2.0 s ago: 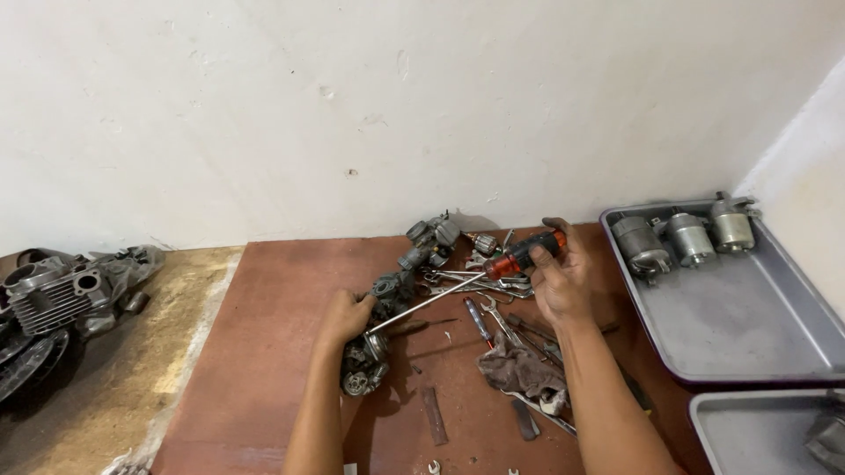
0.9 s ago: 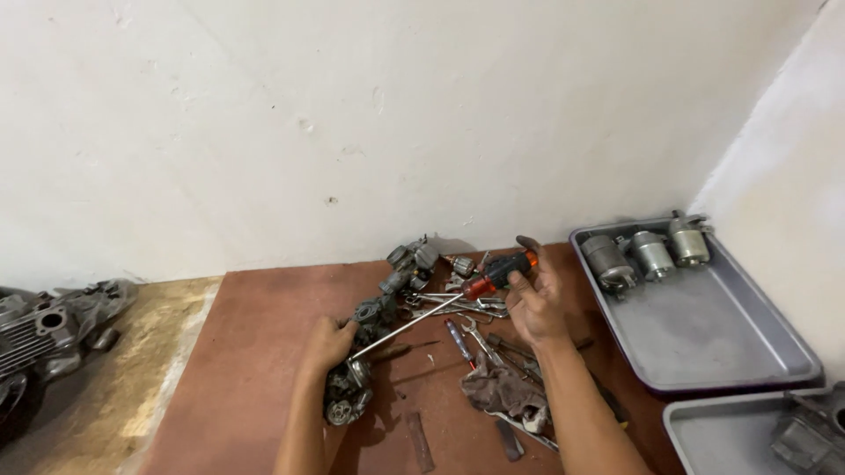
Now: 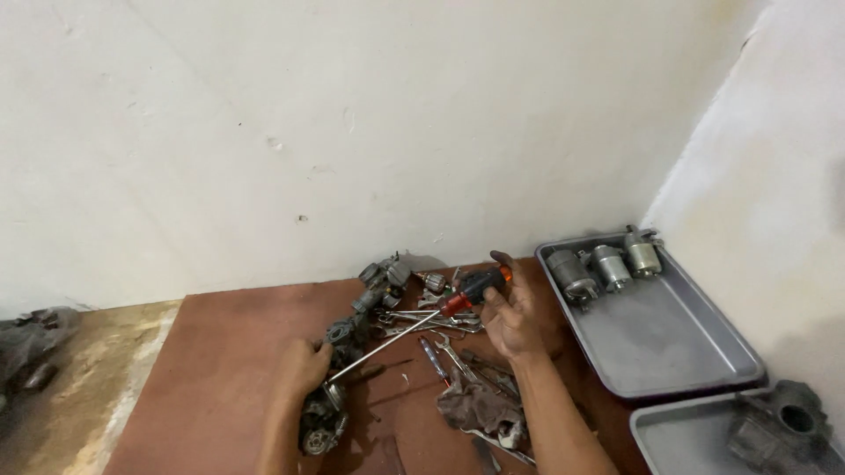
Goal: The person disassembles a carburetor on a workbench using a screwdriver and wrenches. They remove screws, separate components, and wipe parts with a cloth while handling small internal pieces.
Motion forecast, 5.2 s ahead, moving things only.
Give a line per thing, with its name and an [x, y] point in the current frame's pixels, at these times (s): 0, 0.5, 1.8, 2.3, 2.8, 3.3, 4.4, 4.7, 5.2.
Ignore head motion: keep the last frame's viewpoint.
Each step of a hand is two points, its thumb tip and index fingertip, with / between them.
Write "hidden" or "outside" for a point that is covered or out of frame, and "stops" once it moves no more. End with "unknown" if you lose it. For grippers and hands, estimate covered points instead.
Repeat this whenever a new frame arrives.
red and black screwdriver: [454, 305] [453, 303] [456, 311] [459, 311] [460, 306] [458, 305] [479, 334] [445, 358] [399, 364]
left hand: [326, 348]/[324, 359] [327, 350]/[322, 368] [349, 357]/[337, 370] [347, 357]/[337, 372] [350, 356]/[337, 376] [348, 356]/[339, 373] [345, 355]/[342, 373] [351, 360]/[344, 382] [349, 360]/[339, 380]
right hand: [486, 293]/[494, 253] [484, 288]/[494, 259] [499, 297]/[509, 269] [501, 298]/[509, 270] [500, 299]/[510, 268] [499, 298]/[510, 273] [474, 306]/[479, 276] [434, 354]/[433, 331] [348, 423]/[346, 384]

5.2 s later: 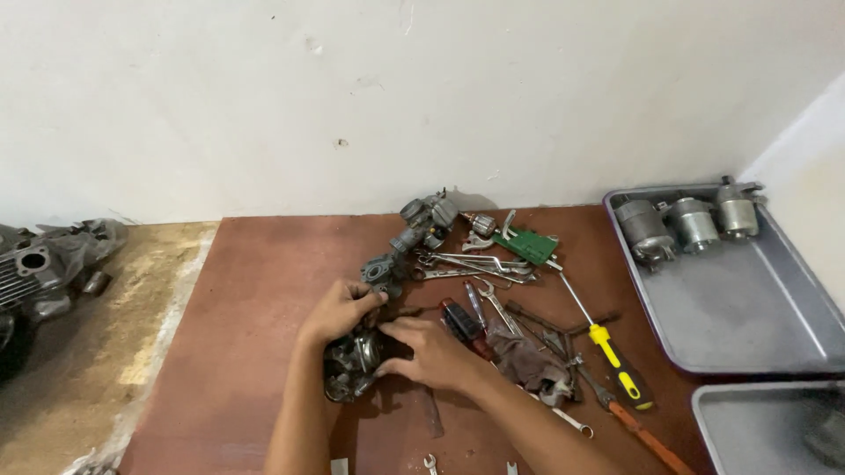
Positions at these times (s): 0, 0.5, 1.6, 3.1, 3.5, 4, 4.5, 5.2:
left hand: [382, 300]/[371, 320] [387, 304]/[378, 322] [379, 280]/[377, 301] [336, 251]/[369, 292] [327, 251]/[366, 289] [342, 252]/[377, 291] stops
right hand: [379, 367]/[379, 327] [383, 376]/[372, 330] [407, 355]/[392, 325] [422, 401]/[413, 403] [378, 387]/[367, 330] [395, 375]/[381, 322] [393, 381]/[380, 325] [398, 382]/[382, 331]

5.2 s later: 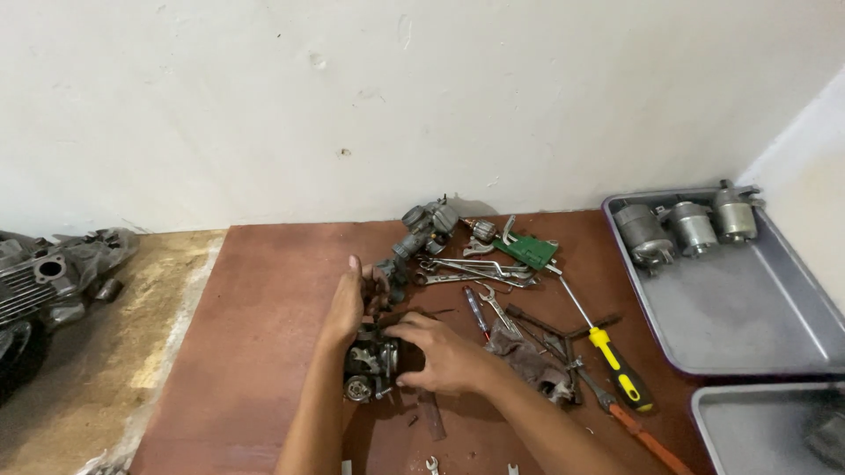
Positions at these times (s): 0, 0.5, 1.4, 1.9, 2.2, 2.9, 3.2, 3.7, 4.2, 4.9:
red and black screwdriver: [430, 318] [430, 318] [430, 318] [430, 318] [430, 318] [430, 318] [430, 318] [430, 318] [448, 339] [470, 365]
left hand: [351, 256]/[383, 295] [357, 258]/[391, 297] [379, 264]/[407, 307] [320, 257]/[365, 280] [282, 254]/[330, 277] [291, 254]/[333, 276] [293, 254]/[335, 276] [295, 252]/[335, 276] [299, 249]/[339, 274] [300, 247]/[344, 274]
right hand: [405, 382]/[389, 332] [408, 374]/[390, 350] [393, 411]/[395, 348] [395, 384]/[396, 343] [397, 379]/[398, 340] [411, 378]/[396, 338] [425, 366]/[396, 336] [396, 381]/[396, 342] [405, 370]/[388, 333] [441, 340]/[439, 309]

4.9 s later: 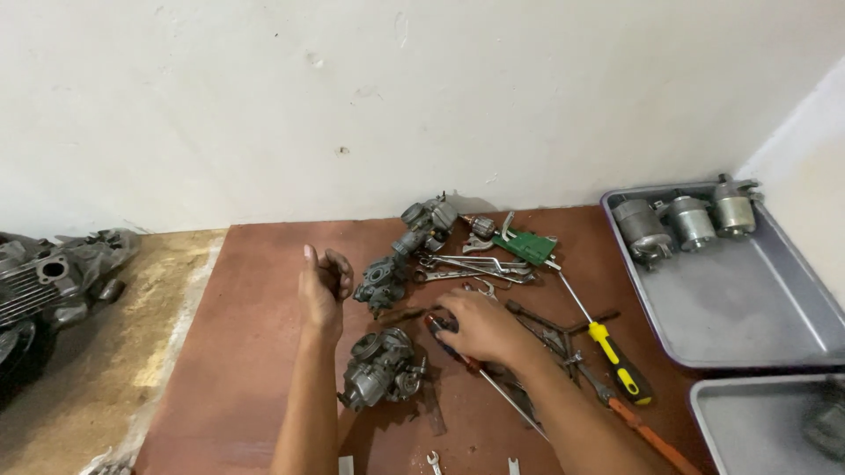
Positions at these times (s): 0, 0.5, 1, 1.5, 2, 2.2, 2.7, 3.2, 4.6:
red and black screwdriver: [469, 359] [467, 362] [468, 339] [434, 335] [417, 326] [420, 319] [436, 304] [463, 293] [535, 318]
left hand: [302, 245]/[346, 271] [346, 252]/[355, 293] [377, 278]/[389, 290] [381, 275]/[390, 290] [388, 278]/[393, 301] [386, 276]/[391, 298] [388, 277]/[393, 298] [382, 280]/[389, 302] [392, 310]/[405, 315]
right hand: [443, 336]/[441, 306] [438, 353]/[446, 335] [455, 308]/[442, 307] [426, 354]/[429, 325] [412, 344]/[415, 313] [413, 342]/[415, 312] [421, 329]/[426, 299] [443, 313]/[443, 284] [567, 276]/[558, 247]

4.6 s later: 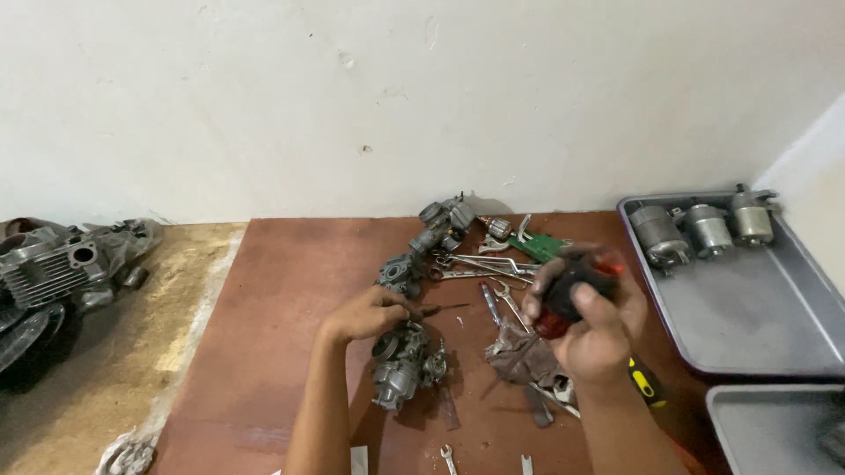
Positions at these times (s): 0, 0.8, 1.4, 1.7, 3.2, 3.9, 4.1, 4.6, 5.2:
red and black screwdriver: [556, 321] [436, 322] [412, 335] [414, 340] [427, 341] [417, 345] [420, 341] [417, 333] [431, 298]
grey carburetor with round chrome cap: [407, 364] [407, 364] [401, 376] [410, 386] [429, 389] [413, 393] [416, 392] [414, 388] [408, 377]
left hand: [404, 313]/[417, 319] [399, 302]/[415, 301] [395, 299]/[410, 295] [399, 300]/[411, 296] [402, 303]/[412, 300] [404, 298]/[411, 309] [403, 297]/[406, 308] [401, 290]/[400, 315] [408, 274]/[408, 297]
right hand: [584, 283]/[576, 255] [426, 339]/[435, 325] [400, 354]/[418, 338] [405, 368]/[416, 342] [434, 377]/[419, 349] [400, 376]/[412, 347] [403, 368]/[418, 348] [403, 350]/[413, 339] [411, 326]/[417, 303]

